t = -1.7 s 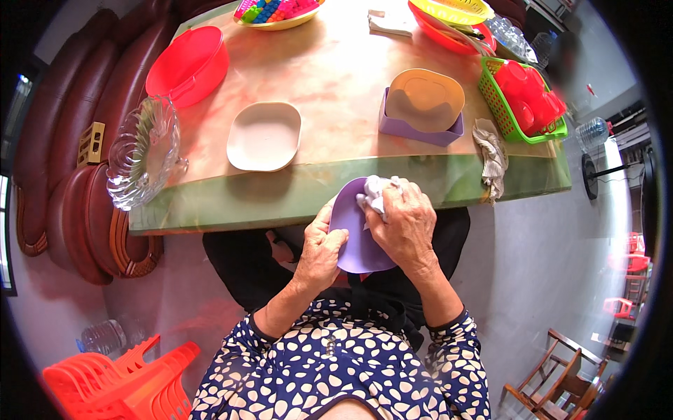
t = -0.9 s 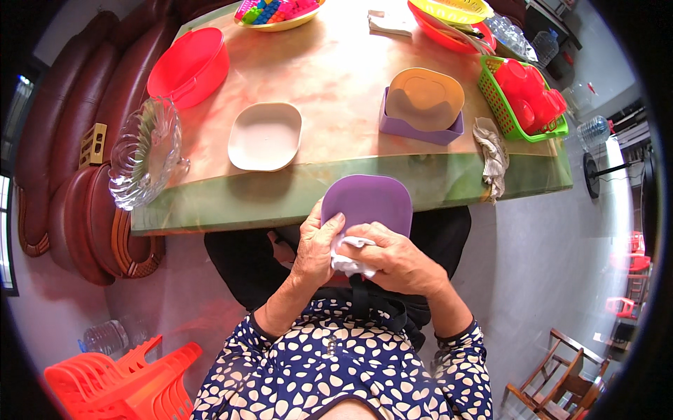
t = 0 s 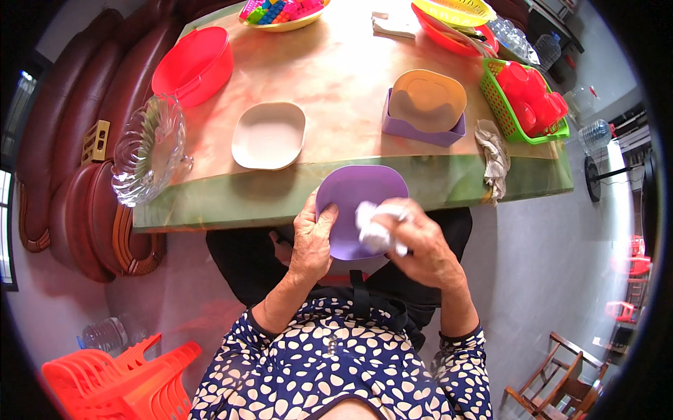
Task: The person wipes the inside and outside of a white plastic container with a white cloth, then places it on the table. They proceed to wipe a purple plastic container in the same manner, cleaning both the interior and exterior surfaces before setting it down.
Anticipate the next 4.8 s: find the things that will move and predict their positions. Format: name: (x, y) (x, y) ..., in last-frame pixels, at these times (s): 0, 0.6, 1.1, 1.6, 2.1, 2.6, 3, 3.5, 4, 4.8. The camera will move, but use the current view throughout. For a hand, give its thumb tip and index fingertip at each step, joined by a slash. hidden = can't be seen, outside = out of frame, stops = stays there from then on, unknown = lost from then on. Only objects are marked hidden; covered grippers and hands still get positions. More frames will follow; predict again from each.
purple plastic dish: (362, 211) (365, 216) (377, 218) (369, 221) (367, 207) (366, 210) (361, 213) (358, 215) (367, 223) (366, 215)
white wiping cloth: (376, 227) (350, 252) (376, 259) (459, 201) (375, 214) (350, 231) (394, 182) (364, 212) (354, 228) (367, 212)
left hand: (338, 204)/(341, 184) (338, 207)/(342, 189) (352, 225)/(348, 184) (371, 247)/(369, 226) (368, 241)/(368, 214) (361, 240)/(359, 217) (365, 241)/(364, 214) (357, 248)/(354, 205) (365, 253)/(362, 209) (369, 253)/(367, 217)
right hand: (394, 247)/(375, 222) (356, 268)/(342, 246) (381, 268)/(372, 258) (426, 207)/(443, 188) (356, 222)/(362, 201) (333, 238)/(336, 221) (377, 187)/(385, 170) (354, 224)/(354, 201) (345, 244)/(341, 224) (348, 225)/(353, 203)

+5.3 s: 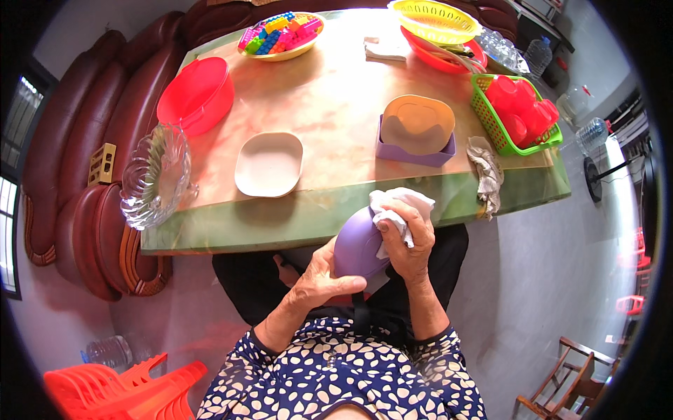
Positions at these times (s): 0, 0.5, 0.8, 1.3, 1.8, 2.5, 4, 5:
purple plastic dish: (366, 241) (362, 230) (362, 232) (351, 237) (348, 231) (345, 231) (346, 228) (358, 231)
white wiping cloth: (397, 212) (363, 232) (395, 202) (361, 216) (350, 239) (336, 239) (362, 212) (346, 228)
left hand: (368, 272)/(370, 232) (366, 263)/(366, 246) (369, 262)/(370, 244) (351, 261)/(348, 229) (318, 236)/(338, 218) (299, 229)/(332, 215) (341, 245)/(343, 208) (357, 267)/(354, 232)
right hand: (376, 222)/(385, 204) (345, 244)/(350, 225) (380, 205)/(386, 192) (349, 235)/(349, 211) (343, 253)/(342, 229) (332, 251)/(326, 232) (348, 220)/(349, 197) (338, 235)/(337, 216)

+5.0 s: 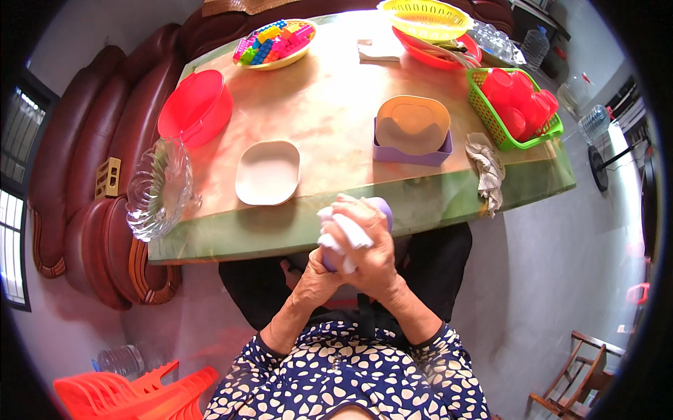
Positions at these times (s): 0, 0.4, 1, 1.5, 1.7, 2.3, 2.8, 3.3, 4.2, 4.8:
purple plastic dish: (357, 235) (349, 240) (342, 227) (343, 236) (348, 235) (356, 242) (360, 252) (358, 250) (352, 238) (351, 240)
white wiping cloth: (343, 233) (380, 211) (384, 229) (365, 222) (353, 255) (357, 251) (369, 221) (347, 220) (361, 271) (348, 270)
left hand: (358, 271)/(354, 236) (351, 275)/(350, 241) (335, 258)/(338, 213) (339, 261)/(341, 217) (333, 259)/(338, 222) (334, 239)/(345, 224) (335, 240)/(356, 223) (322, 236)/(349, 219) (311, 228)/(341, 219) (304, 230)/(343, 226)
right hand: (336, 240)/(333, 221) (373, 206)/(375, 193) (374, 232)/(380, 210) (361, 248)/(362, 207) (358, 278)/(346, 247) (350, 272)/(356, 238) (365, 229)/(360, 204) (345, 232)/(343, 206) (361, 285)/(352, 263) (346, 276)/(338, 260)

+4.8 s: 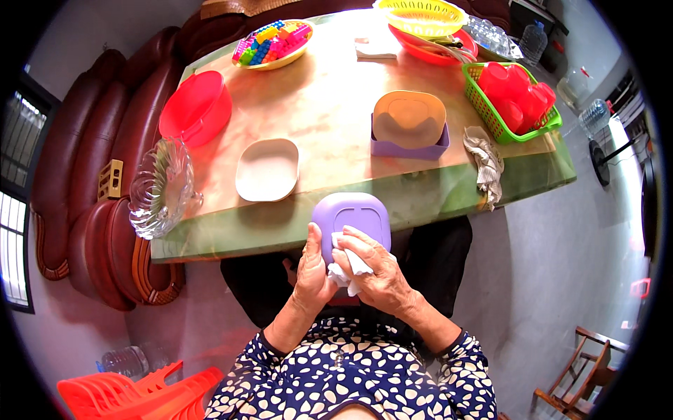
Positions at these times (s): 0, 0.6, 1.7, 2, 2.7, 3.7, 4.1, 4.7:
purple plastic dish: (350, 234) (357, 246) (370, 247) (366, 238) (364, 233) (352, 232) (354, 234) (362, 235)
white wiping cloth: (347, 264) (373, 214) (374, 220) (350, 247) (356, 245) (377, 232) (372, 230) (350, 260)
left hand: (303, 225)/(342, 221) (350, 246)/(351, 222) (370, 274)/(374, 249) (367, 258)/(364, 246) (365, 260)/(364, 241) (357, 257)/(353, 231) (360, 261)/(359, 239) (358, 267)/(359, 247)
right hand: (345, 270)/(337, 254) (368, 222)/(368, 194) (363, 227)/(365, 209) (342, 258)/(339, 240) (349, 256)/(348, 234) (363, 236)/(373, 217) (364, 230)/(368, 214) (343, 266)/(340, 243)

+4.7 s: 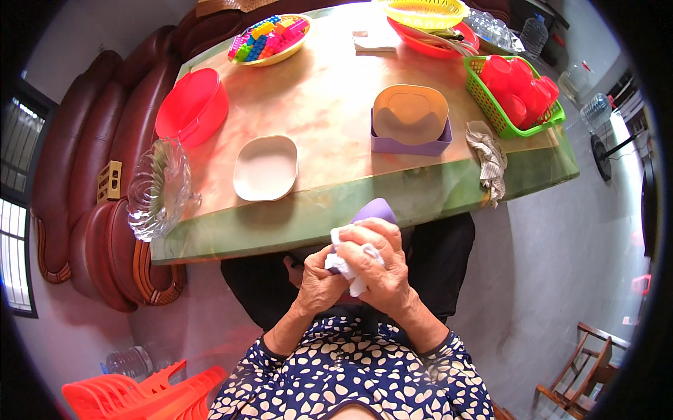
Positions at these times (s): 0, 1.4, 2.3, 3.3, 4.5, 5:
purple plastic dish: (363, 234) (355, 253) (345, 242) (342, 234) stops
white wiping cloth: (350, 261) (385, 230) (371, 224) (337, 263) (378, 216) (384, 223)
left hand: (359, 268)/(360, 247) (359, 281)/(365, 244) (362, 270)/(355, 240) (323, 275)/(337, 235) (340, 268)/(333, 226) (334, 255)/(336, 222)
right hand: (343, 267)/(340, 244) (369, 235)/(372, 215) (354, 232)/(357, 211) (334, 276)/(321, 253) (372, 221)/(377, 196) (380, 223)/(384, 198)

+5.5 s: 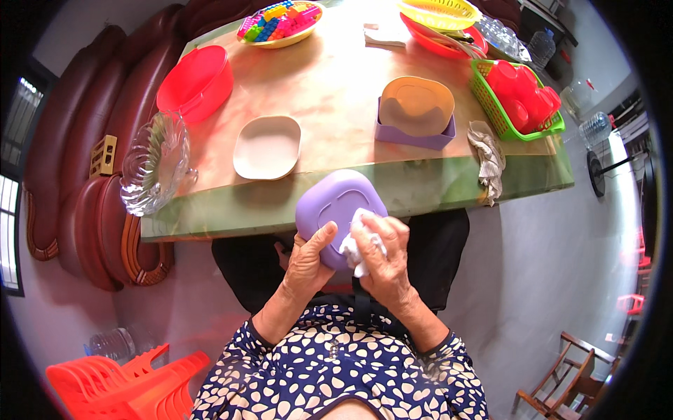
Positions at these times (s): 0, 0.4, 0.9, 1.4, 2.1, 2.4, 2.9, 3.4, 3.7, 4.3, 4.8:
purple plastic dish: (341, 218) (340, 224) (338, 214) (347, 230) (365, 195) (340, 208) (327, 219) (337, 227) (338, 228) (334, 225) (329, 222)
white wiping cloth: (361, 243) (365, 212) (339, 275) (385, 206) (402, 238) (342, 261) (331, 220) (318, 209) (329, 199) (341, 204) (344, 238)
left hand: (329, 224)/(337, 206) (304, 209)/(345, 194) (295, 206)/(337, 198) (333, 231)/(348, 227) (332, 214)/(322, 176) (308, 213)/(342, 195) (274, 208)/(330, 192) (278, 212)/(327, 196) (277, 210)/(330, 192) (292, 208)/(335, 189) (283, 210)/(329, 194)
right hand: (358, 250)/(354, 225) (367, 216)/(363, 188) (337, 286)/(322, 267) (384, 205)/(381, 186) (377, 244)/(385, 220) (330, 267)/(333, 245) (336, 239)/(326, 204) (321, 219)/(314, 199) (331, 215)/(322, 185) (343, 213)/(337, 191) (346, 247)/(344, 228)

